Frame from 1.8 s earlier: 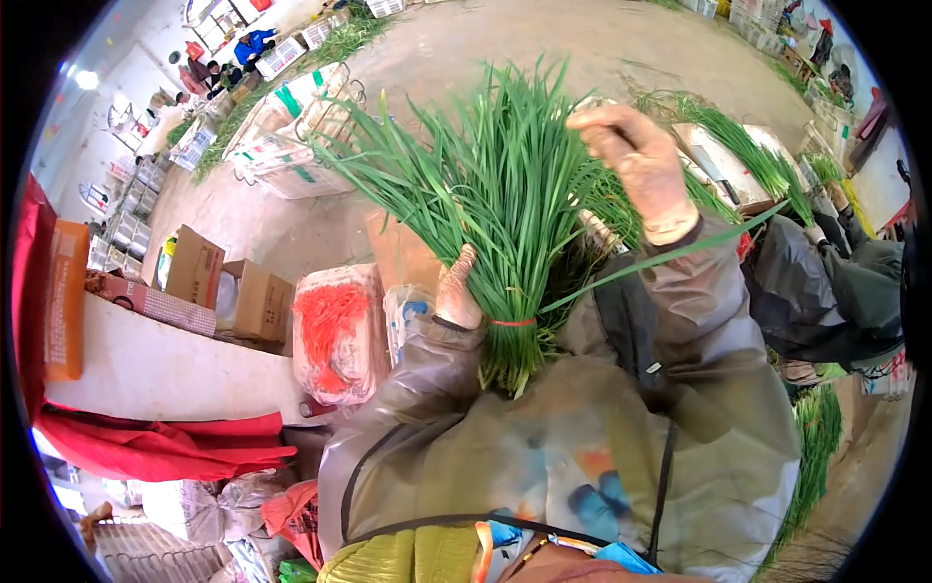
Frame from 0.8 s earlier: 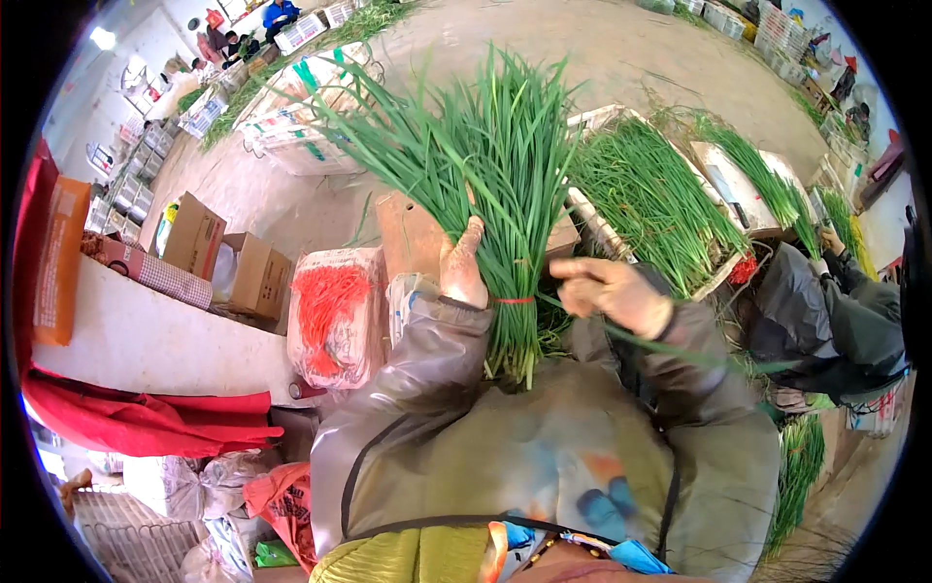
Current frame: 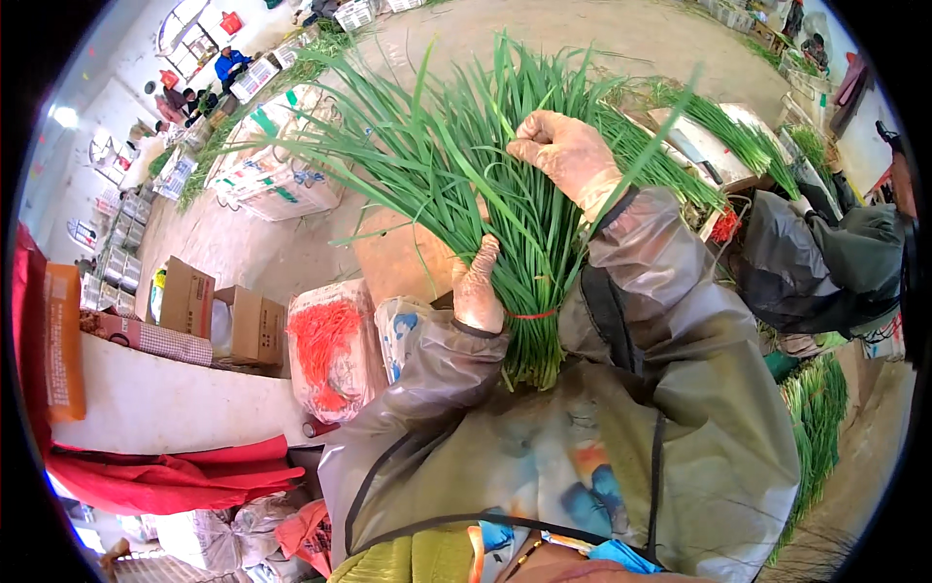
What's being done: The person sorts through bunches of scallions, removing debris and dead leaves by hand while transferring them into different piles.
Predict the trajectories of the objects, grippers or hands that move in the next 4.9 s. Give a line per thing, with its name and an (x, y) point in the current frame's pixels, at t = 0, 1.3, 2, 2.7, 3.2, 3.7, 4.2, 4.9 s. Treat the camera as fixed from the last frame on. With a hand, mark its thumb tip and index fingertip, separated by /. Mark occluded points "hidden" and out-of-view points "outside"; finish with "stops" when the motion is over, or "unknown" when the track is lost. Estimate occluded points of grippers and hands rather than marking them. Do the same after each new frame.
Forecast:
scallion bunch tied with red band: (517, 230) (495, 239) (541, 224) (491, 215) (483, 232) (491, 230) (481, 233) (531, 235)
left hand: (492, 239)/(482, 215) (462, 255)/(467, 234) (466, 260)/(456, 214) (462, 239)/(489, 228) (453, 255)/(466, 238) (464, 248)/(468, 225) (469, 248)/(468, 228) (497, 237)/(508, 226)
right hand: (515, 149)/(532, 139) (645, 94)/(620, 94) (520, 209)/(510, 203) (615, 240)/(602, 248) (627, 143)/(625, 145) (552, 175)/(546, 160) (611, 245)/(595, 244) (563, 216)/(568, 209)

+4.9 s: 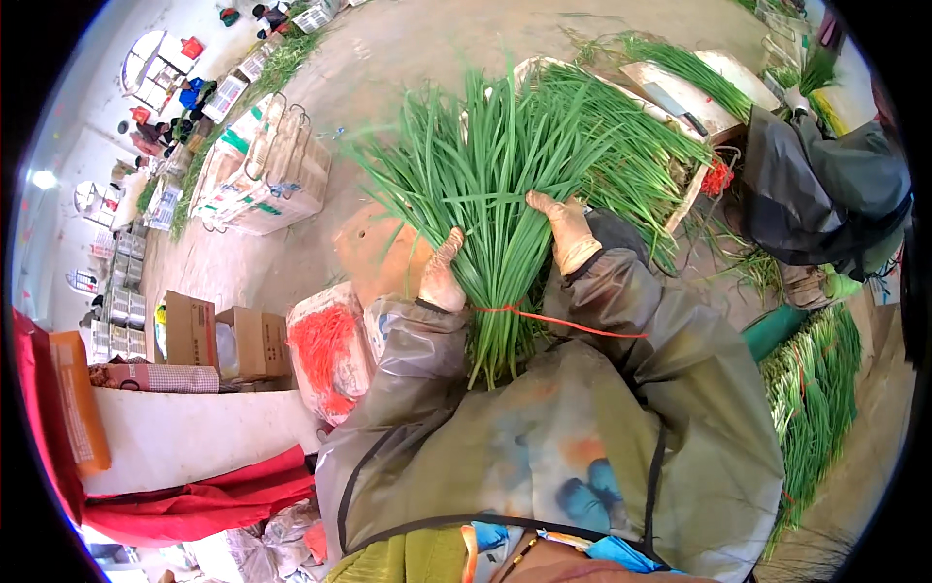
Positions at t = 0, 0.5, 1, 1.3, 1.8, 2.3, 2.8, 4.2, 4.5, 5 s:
scallion bunch tied with red band: (498, 223) (572, 221) (831, 414) (743, 510) (810, 398) (817, 353) (817, 353) (817, 353) (817, 353) hidden
loose handful of scallions: hidden hidden hidden hidden hidden (609, 165) (610, 165) (597, 157) (591, 146) (646, 45)
left hand: (462, 230)/(475, 215) (530, 216)/(545, 201) (473, 155)/(492, 153) (435, 196)/(460, 189) (506, 261)/(504, 253) (501, 290)/(499, 284) (530, 293)/(530, 290) (619, 210)/(621, 196) (630, 213)/(627, 190) (608, 215)/(618, 183)
right hand: (534, 196)/(542, 186) (538, 269)/(540, 241) (826, 421)/(814, 394) (774, 492)/(769, 481) (811, 399)/(811, 398) (659, 200)/(674, 182) (644, 219)/(653, 201) (664, 205)/(670, 208) (639, 192)/(643, 183) (690, 103)/(683, 75)

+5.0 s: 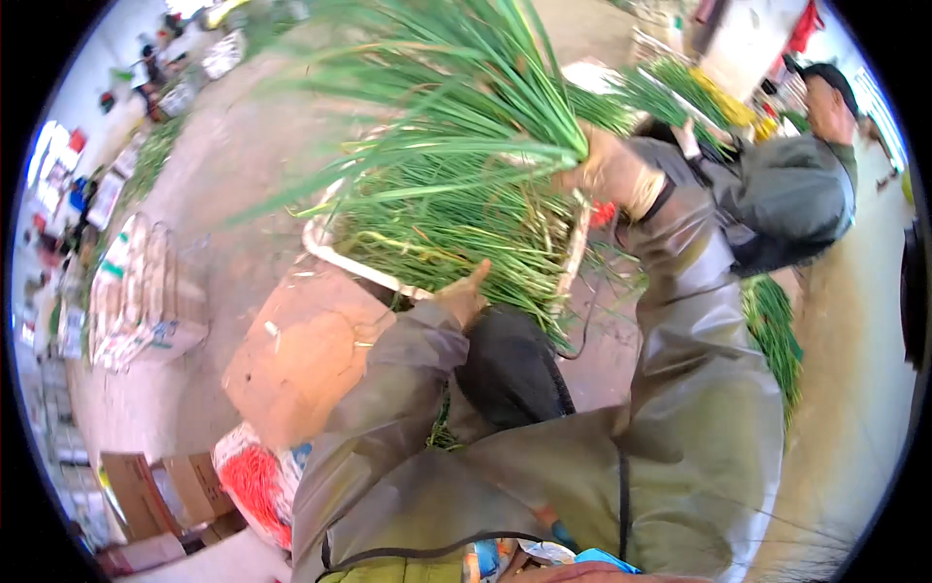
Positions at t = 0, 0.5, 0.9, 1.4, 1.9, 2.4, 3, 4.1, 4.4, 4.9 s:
loose handful of scallions: (488, 109) (385, 190) (392, 447) (310, 397) (304, 295) (279, 308) (297, 398) (361, 496) (335, 508) (326, 510)
left hand: (481, 303)/(484, 265) (481, 464)/(525, 427) (354, 469)/(357, 412) (326, 431)/(337, 405) (264, 350)/(287, 303) (319, 411)/(352, 378) (317, 439)/(323, 424) (379, 556)/(377, 509) (349, 560)/(366, 531) (334, 559)/(345, 508)
right hand: (553, 179)/(540, 140) (424, 321)/(411, 270) (465, 431)/(413, 413) (368, 394)/(350, 338) (297, 289)/(277, 277) (255, 305)/(251, 298) (374, 416)/(357, 393) (386, 254)/(369, 262) (520, 164)/(506, 154) (322, 446)/(315, 424)

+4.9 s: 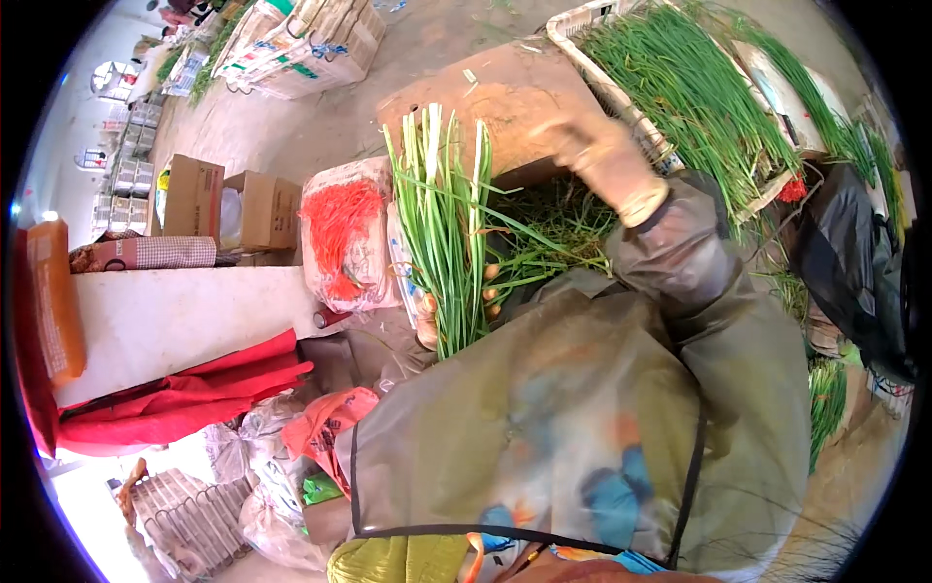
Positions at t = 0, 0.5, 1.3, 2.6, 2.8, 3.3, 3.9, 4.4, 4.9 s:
loose handful of scallions: (449, 248) (441, 250) (435, 256) (459, 219) (457, 219) (452, 226) (462, 231) (468, 236) (460, 236)
small bunch of sorted scallions: hidden hidden hidden hidden hidden hidden (582, 173) (562, 203) (546, 191)
left hand: (426, 301)/(473, 254) (418, 306)/(466, 265) (408, 311)/(455, 267) (450, 278)/(492, 255) (451, 281)/(488, 246) (441, 280)/(481, 244) (445, 281)/(482, 228) (444, 285)/(491, 240) (431, 282)/(472, 247)
right hand: (543, 153)/(538, 135) (700, 56)/(668, 36) (659, 42)/(655, 46) (528, 195)/(535, 176) (501, 216)/(509, 205) (502, 184)/(496, 185) (552, 80)/(554, 68) (499, 133)/(502, 128) (528, 112)/(512, 112)

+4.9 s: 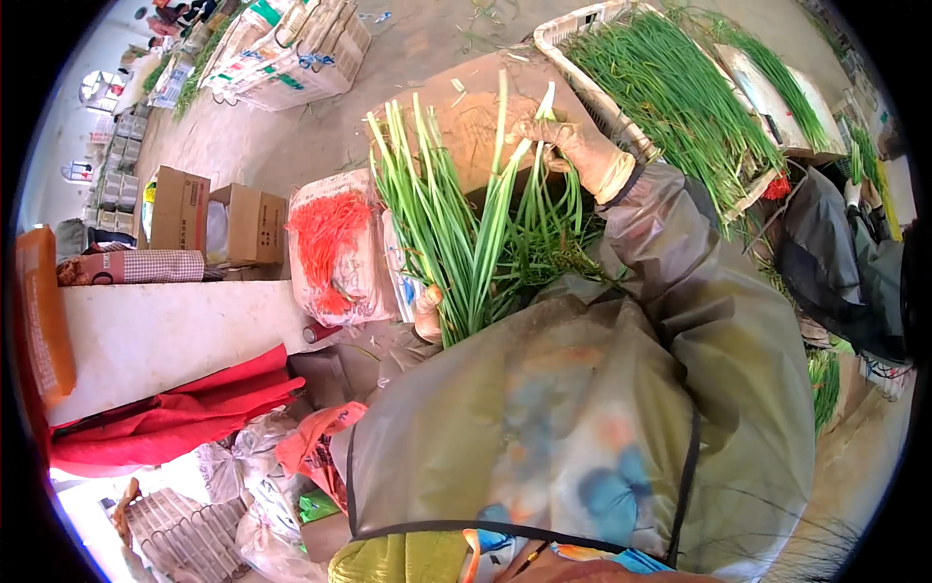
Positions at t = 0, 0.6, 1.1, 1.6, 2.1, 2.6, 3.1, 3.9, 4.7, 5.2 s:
loose handful of scallions: (454, 245) (467, 242) (467, 239) (462, 241) (466, 235) (451, 237) (446, 238) (431, 251) (355, 243) (451, 129)
small bunch of sorted scallions: (542, 197) (540, 213) (558, 216) (612, 188) (548, 205) (566, 202) (599, 195) (628, 196) (625, 149) (546, 198)
left hand: (427, 291)/(466, 256) (450, 298)/(494, 253) (450, 301)/(492, 264) (446, 311)/(482, 265) (450, 306)/(497, 265) (427, 301)/(474, 250) (435, 298)/(483, 266) (409, 319)/(442, 275) (396, 288)/(404, 244) (505, 171)/(495, 143)
right hand: (524, 120)/(507, 120) (511, 158)/(500, 152) (529, 170)/(537, 160) (632, 115)/(643, 112) (506, 112)/(500, 124) (512, 117)/(502, 113) (565, 111)/(568, 110) (612, 91)/(621, 95) (587, 46)/(574, 60) (496, 126)/(505, 105)

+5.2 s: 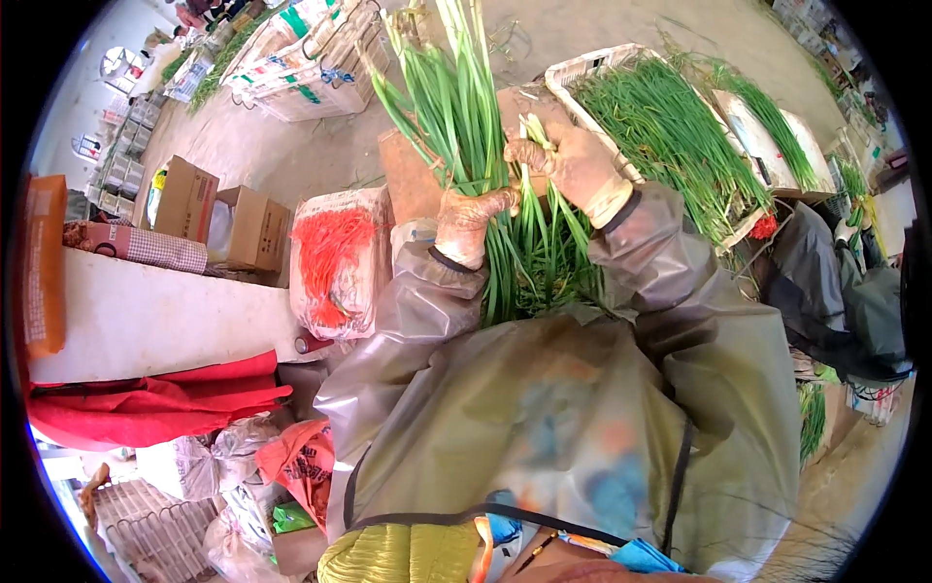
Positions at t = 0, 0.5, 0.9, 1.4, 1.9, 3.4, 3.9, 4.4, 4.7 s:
loose handful of scallions: (472, 153) (486, 156) (507, 182) (465, 209) (479, 203) (478, 204) (463, 188) (456, 211) (461, 207)
small bunch of sorted scallions: (550, 222) (544, 242) (594, 206) (592, 214) (580, 210) (559, 203) (535, 232) (608, 207) (563, 248)
left hand: (516, 195)/(509, 170) (524, 212)/(517, 191) (533, 240)/(534, 210) (477, 245)/(488, 231) (496, 258)/(503, 225) (500, 266)/(501, 215) (496, 221)/(497, 187) (486, 236)/(488, 222) (490, 236)/(490, 217)
right hand: (512, 153)/(520, 137) (510, 184)/(514, 157) (567, 131)/(563, 118) (574, 134)/(560, 126) (570, 117)/(559, 112) (506, 132)/(501, 122) (503, 170)/(499, 145) (591, 131)/(591, 130) (511, 183)/(509, 155)

